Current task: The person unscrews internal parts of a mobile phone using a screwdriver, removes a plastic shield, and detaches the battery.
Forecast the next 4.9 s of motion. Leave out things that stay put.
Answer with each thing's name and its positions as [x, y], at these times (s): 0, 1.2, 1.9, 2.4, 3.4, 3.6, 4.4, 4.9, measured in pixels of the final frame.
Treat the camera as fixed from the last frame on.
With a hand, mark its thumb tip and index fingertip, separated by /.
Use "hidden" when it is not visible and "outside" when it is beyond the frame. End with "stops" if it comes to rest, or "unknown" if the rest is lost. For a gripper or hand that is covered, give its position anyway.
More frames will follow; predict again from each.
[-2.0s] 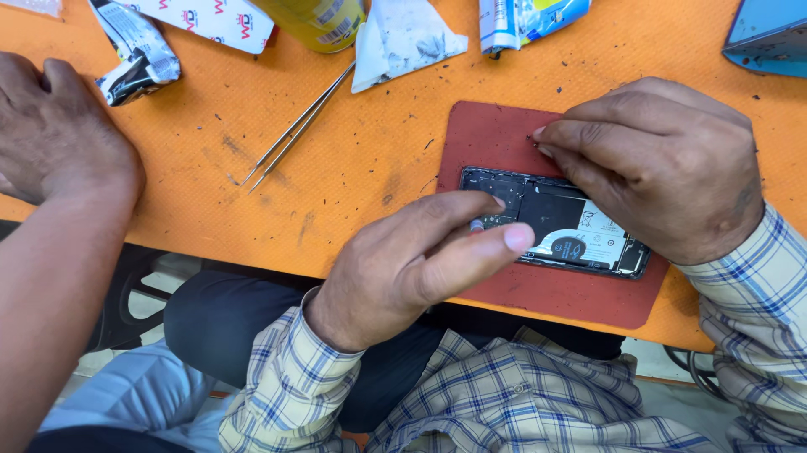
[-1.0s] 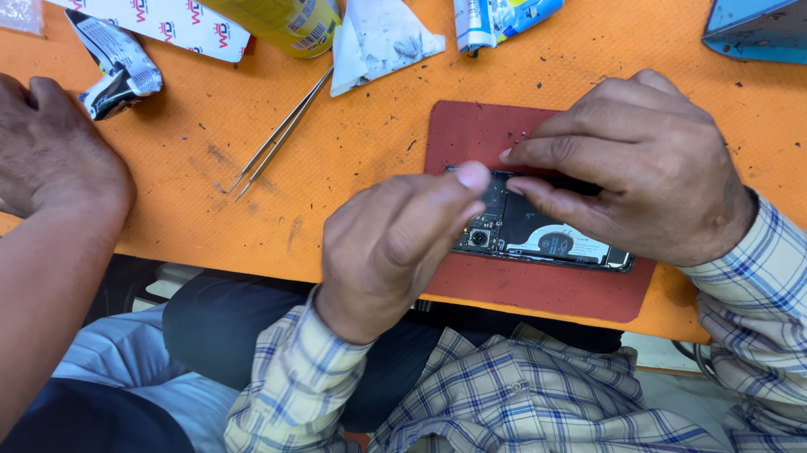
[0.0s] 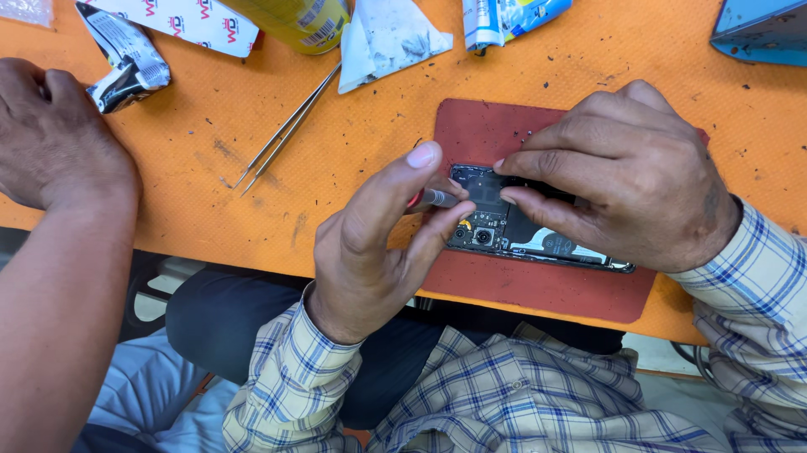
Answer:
silver screwdriver with red cap: [436, 199] [438, 193] [423, 218] hidden hidden [457, 241] [426, 221] [447, 215]
left hand: [466, 209]/[425, 153] [482, 206]/[409, 138] [452, 224]/[401, 185] [460, 245]/[470, 214] [456, 254]/[484, 230] [465, 269]/[496, 252] [452, 231]/[397, 189] [480, 225]/[424, 176]
right hand: [513, 197]/[513, 171] [503, 216]/[502, 182] [546, 146]/[538, 122] [545, 150]/[538, 127] [545, 143]/[538, 125] [545, 150]/[535, 133] [531, 177]/[523, 155] [532, 166]/[539, 149]

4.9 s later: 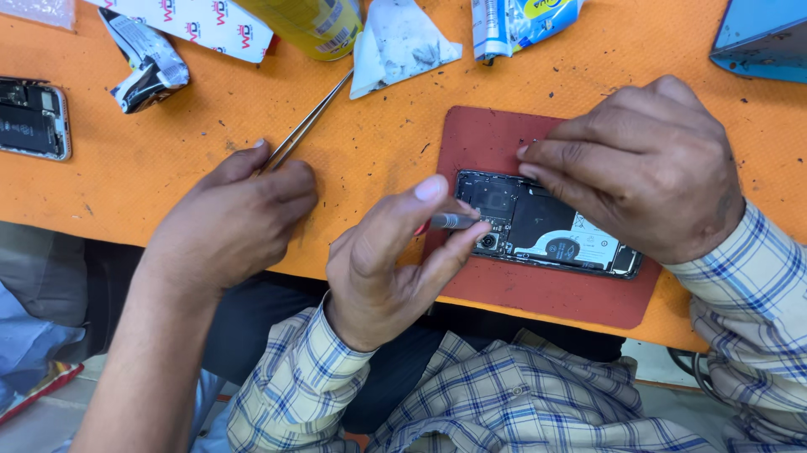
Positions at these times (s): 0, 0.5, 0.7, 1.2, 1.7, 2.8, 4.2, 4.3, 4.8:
silver screwdriver with red cap: [448, 221] [476, 239] [487, 246] hidden hidden hidden [464, 232] [478, 243] [498, 268]
left hand: [480, 231]/[425, 184] [480, 247]/[484, 218] [495, 261]/[538, 244] [482, 261]/[515, 244] [490, 251]/[538, 246] [492, 243]/[512, 216] [490, 247]/[440, 188] [497, 255]/[467, 204] [499, 283]/[524, 264]
right hand: [531, 172]/[538, 156] [535, 168]/[533, 149] [532, 167]/[530, 151] [541, 161]/[532, 145] [536, 175]/[525, 157] [519, 174]/[517, 155] [527, 166]/[529, 149] stops

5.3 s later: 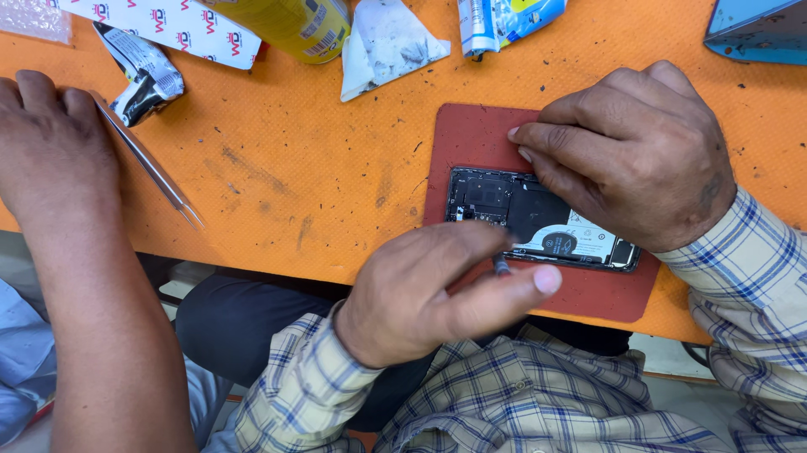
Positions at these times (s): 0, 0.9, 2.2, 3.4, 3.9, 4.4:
silver screwdriver with red cap: [501, 266] hidden [501, 264] [439, 242] hidden hidden
left hand: [503, 287]/[543, 280] [501, 276]/[526, 258] [505, 281]/[544, 276] [457, 252]/[419, 213] [456, 253]/[436, 208] [461, 251]/[447, 219]

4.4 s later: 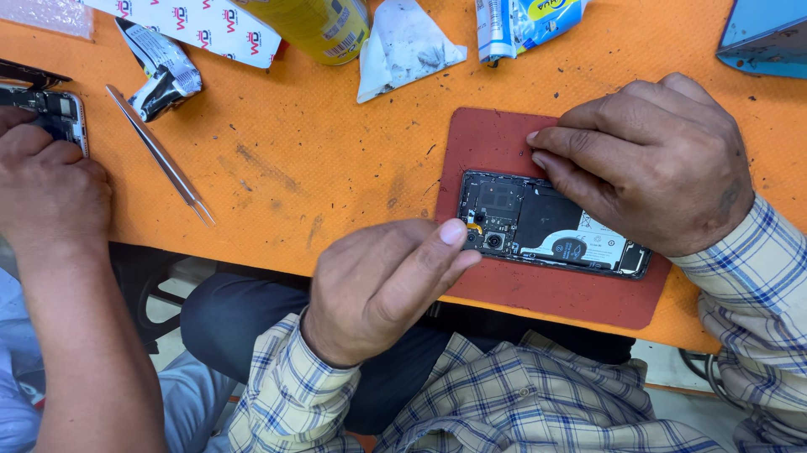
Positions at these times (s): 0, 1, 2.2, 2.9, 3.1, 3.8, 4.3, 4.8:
silver screwdriver with red cap: hidden [459, 262] [419, 242] [393, 175] [361, 176] [373, 165] [404, 171] [440, 187]
left hand: [472, 254]/[462, 221] [460, 292]/[484, 264] [449, 249]/[393, 215] [458, 184]/[341, 134] [419, 180]/[289, 139] [405, 175]/[356, 118] [449, 199]/[448, 159] [480, 269]/[475, 166]
right hand: [541, 161]/[545, 144] [546, 151]/[548, 133] [544, 155]/[542, 144] [538, 168]/[542, 150] [539, 153]/[539, 138] [606, 123]/[601, 99] [579, 228]/[591, 187] [545, 252]/[563, 200]

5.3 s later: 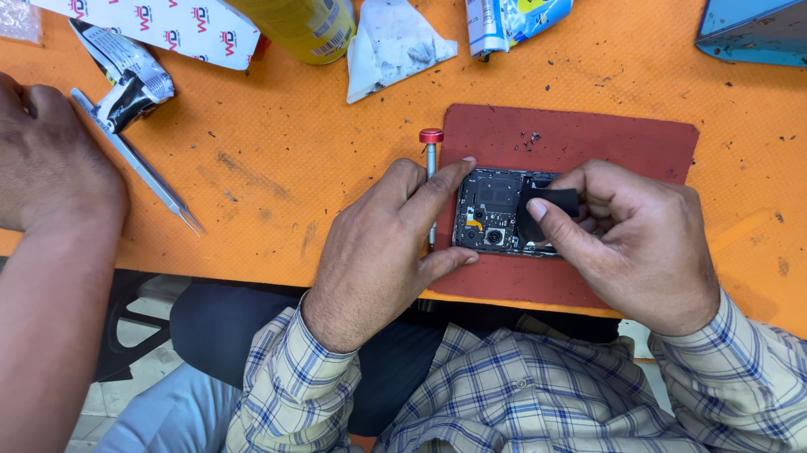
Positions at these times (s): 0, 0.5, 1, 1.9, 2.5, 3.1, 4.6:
silver screwdriver with red cap: [431, 186] [434, 188] [479, 195] [462, 200] [437, 188] stops
left hand: [471, 267]/[468, 160] [470, 268]/[467, 166] [528, 265]/[502, 215] [506, 233]/[493, 219] [470, 276]/[472, 173] stops
right hand: [541, 208]/[552, 209] [546, 222]/[549, 218] [543, 235]/[542, 223] [574, 291]/[531, 232] [573, 283]/[548, 260] [568, 286]/[562, 275] [561, 293]/[538, 250]

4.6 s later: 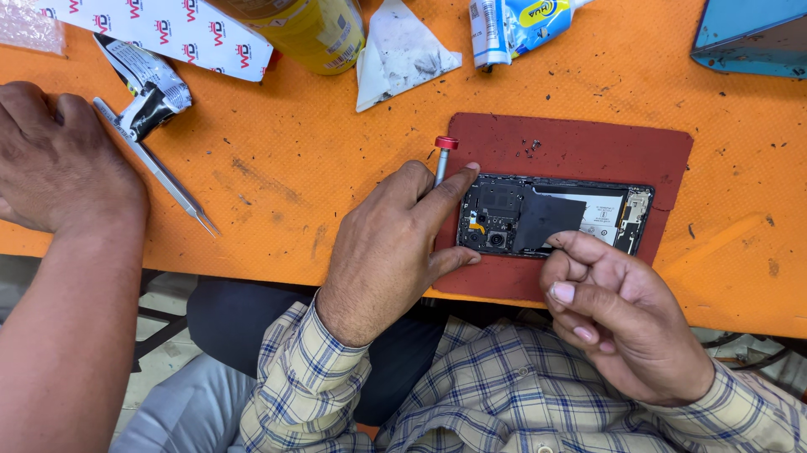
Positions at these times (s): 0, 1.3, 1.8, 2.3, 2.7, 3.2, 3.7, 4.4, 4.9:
silver screwdriver with red cap: [439, 182] [408, 186] [387, 181] [379, 188] [373, 187] [285, 189] [453, 218] [375, 188] [370, 182]
black plastic phone shield with flap: [501, 215] [446, 221] [437, 214] [431, 222] [425, 226] [369, 221] [510, 287] [503, 78] [498, 86]
left hand: [474, 269]/[472, 167] [450, 272]/[454, 168] [431, 264]/[426, 168] [430, 271]/[408, 187] [427, 273]/[402, 192] [392, 270]/[327, 179] [502, 361]/[484, 243] [457, 235]/[420, 174] [450, 200]/[418, 165]
right hand: [564, 287]/[540, 244] [530, 286]/[534, 215] [552, 273]/[588, 178] [553, 266]/[587, 183] [553, 268]/[586, 181] [552, 265]/[586, 179] [543, 305]/[540, 283] [533, 72]/[558, 29] [538, 80]/[561, 49]

